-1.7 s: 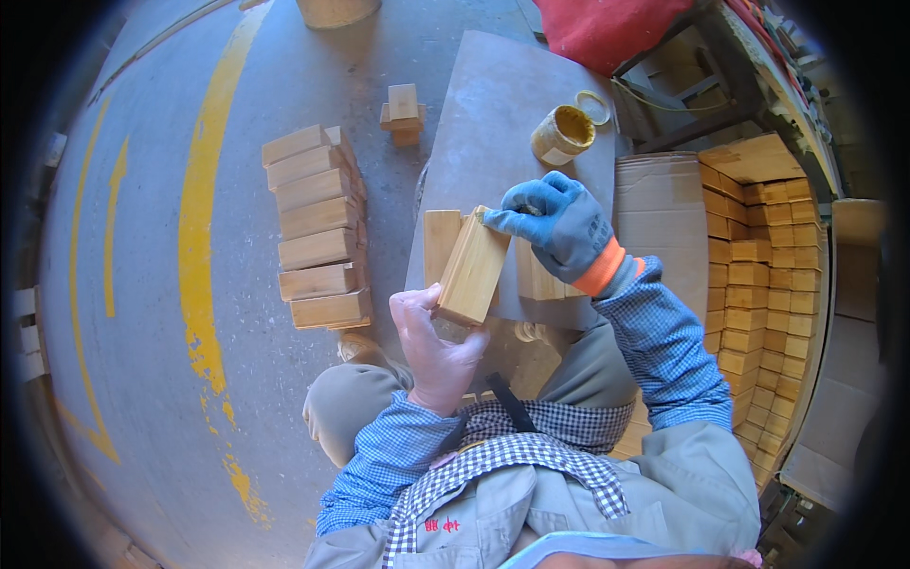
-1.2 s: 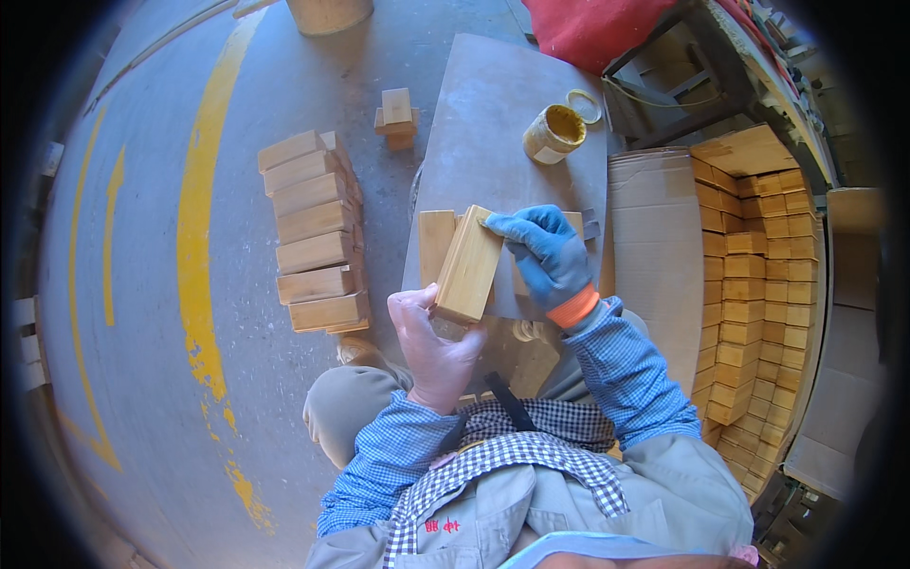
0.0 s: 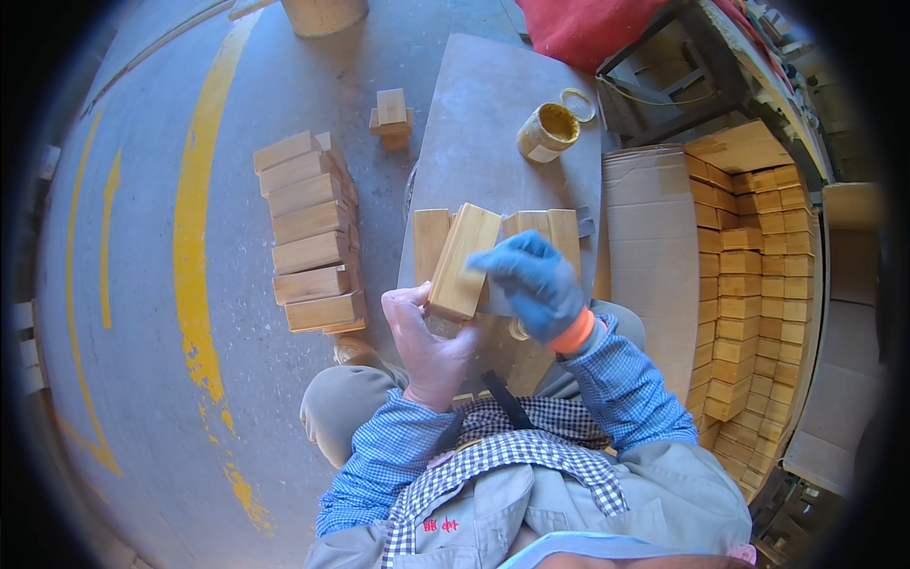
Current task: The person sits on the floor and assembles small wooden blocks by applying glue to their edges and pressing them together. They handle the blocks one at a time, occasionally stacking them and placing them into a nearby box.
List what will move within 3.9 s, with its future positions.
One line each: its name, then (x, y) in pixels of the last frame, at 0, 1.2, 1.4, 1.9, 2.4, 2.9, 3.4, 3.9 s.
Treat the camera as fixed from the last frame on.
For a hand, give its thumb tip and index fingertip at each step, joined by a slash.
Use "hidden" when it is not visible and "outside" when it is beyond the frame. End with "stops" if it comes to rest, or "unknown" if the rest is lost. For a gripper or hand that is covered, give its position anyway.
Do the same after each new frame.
thin metal putty scraper: (473, 269) (498, 159) (523, 150) (565, 190) (530, 198) (521, 174) (483, 232) (473, 241)
right hand: (502, 277)/(477, 256) (456, 213)/(516, 140) (502, 169)/(519, 158) (543, 198)/(541, 205) (538, 213)/(529, 196) (522, 197)/(521, 179) (505, 269)/(489, 227) (495, 281)/(476, 238)

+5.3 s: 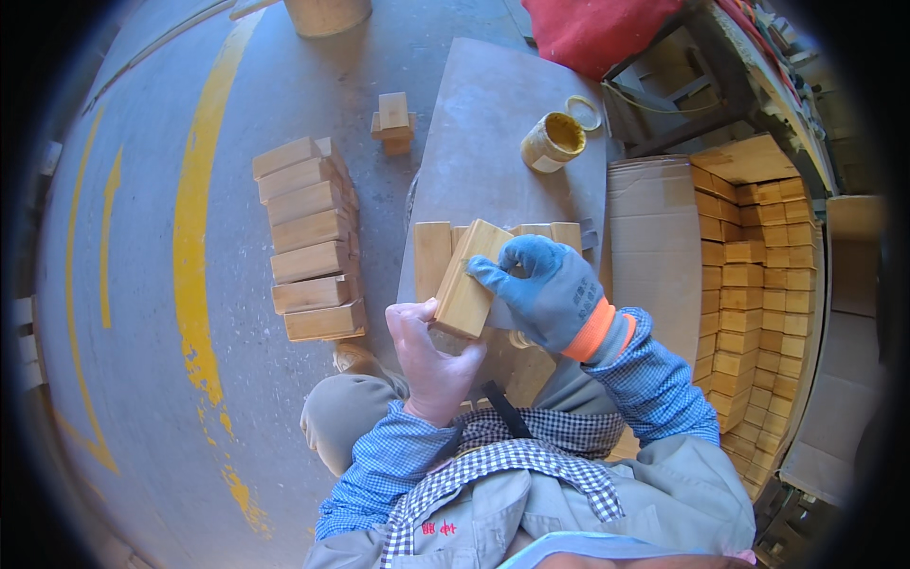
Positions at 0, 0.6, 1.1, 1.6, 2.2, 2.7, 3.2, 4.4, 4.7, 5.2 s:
small wooden box: (471, 277) (471, 278) (448, 257) (385, 100) (486, 205) (475, 352) (489, 345) (486, 350) (489, 321) (478, 266)
thin metal putty scraper: (471, 267) (510, 231) (598, 209) (648, 198) (597, 214) (529, 237) (545, 246) (534, 250) (536, 234) (549, 184)
left hand: (471, 332)/(438, 306) (474, 338)/(438, 305) (453, 310)/(411, 288) (383, 119)/(358, 115) (478, 265)/(442, 231) (470, 381)/(480, 343) (463, 361)/(480, 352) (461, 365)/(470, 355) (493, 363)/(471, 333) (514, 323)/(484, 250)
right hand: (501, 289)/(474, 263) (501, 247)/(518, 252) (609, 211)/(601, 181) (646, 216)/(647, 194) (580, 205)/(563, 202) (521, 255)/(502, 259) (534, 264)/(521, 266) (527, 263)/(508, 265) (527, 248)/(509, 249) (536, 205)/(517, 206)

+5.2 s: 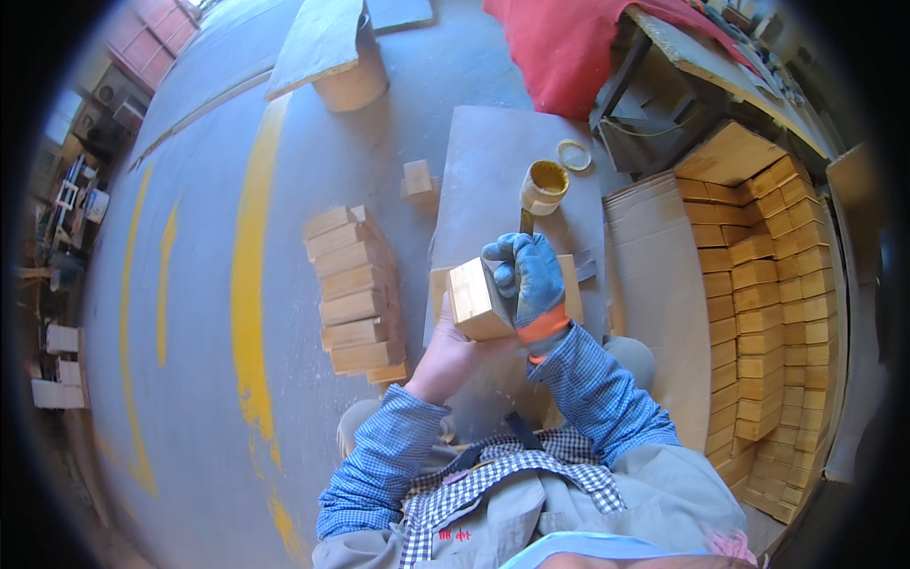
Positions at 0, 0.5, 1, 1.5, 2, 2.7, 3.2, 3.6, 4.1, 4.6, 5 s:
small wooden box: (479, 299) (467, 211) (447, 220) (453, 227) (451, 219) (458, 217) (461, 219) stops
thin metal putty scraper: (526, 223) (557, 175) (567, 176) (562, 181) (559, 185) (464, 197) (454, 194) (458, 215) (465, 212) (455, 195) (462, 223)
left hand: (512, 343)/(485, 286) (490, 242)/(465, 199) (471, 248)/(449, 210) (473, 256)/(450, 211) (474, 250)/(443, 203) (474, 244)/(447, 202) stops
right hand: (518, 242)/(503, 245) (568, 179)/(568, 171) (571, 186)/(570, 177) (553, 179)/(556, 177) (572, 184)/(571, 182) (477, 203)/(467, 193) (472, 202)/(459, 190) (479, 219)/(464, 209) (482, 220)/(468, 208) (472, 202)/(461, 193) (479, 224)/(466, 216)

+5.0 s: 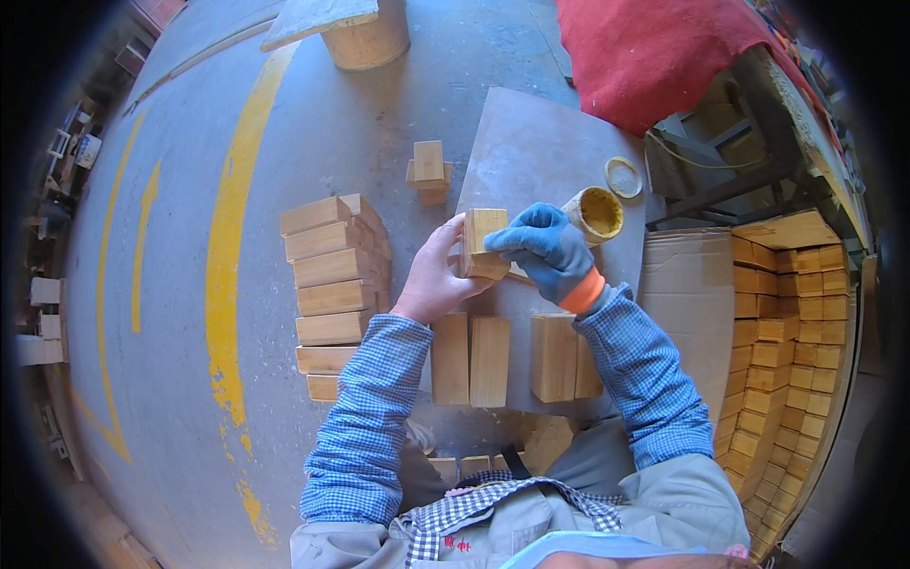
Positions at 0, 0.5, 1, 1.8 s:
thin metal putty scraper: (485, 253) hidden hidden (521, 208)
left hand: (497, 280)/(472, 212) (497, 280)/(476, 215) (497, 284)/(479, 218) (445, 247)/(458, 241)
right hand: (506, 256)/(492, 246) (488, 221)/(486, 191) (480, 136)/(481, 121) (504, 218)/(485, 224)

